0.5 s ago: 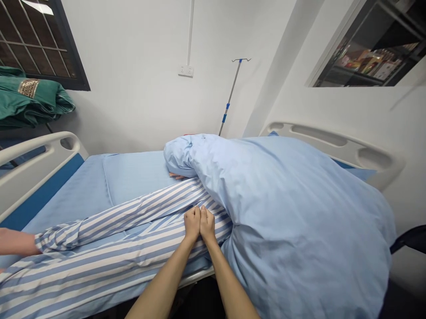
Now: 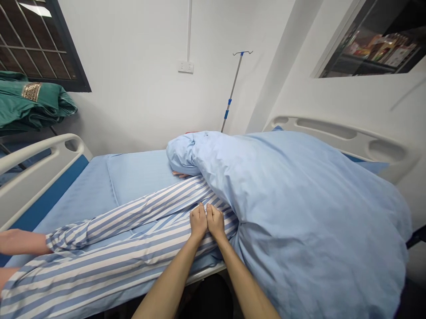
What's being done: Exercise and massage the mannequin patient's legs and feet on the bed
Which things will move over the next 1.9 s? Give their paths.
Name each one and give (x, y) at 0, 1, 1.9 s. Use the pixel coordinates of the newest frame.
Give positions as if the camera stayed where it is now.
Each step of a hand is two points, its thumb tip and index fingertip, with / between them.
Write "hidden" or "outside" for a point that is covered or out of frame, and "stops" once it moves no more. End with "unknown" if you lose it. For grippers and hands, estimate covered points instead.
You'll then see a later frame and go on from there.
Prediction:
left hand: (201, 203)/(206, 215) (208, 201)/(214, 212) (53, 237)/(58, 252)
right hand: (208, 203)/(205, 212) (215, 196)/(213, 205) (215, 202)/(213, 207)

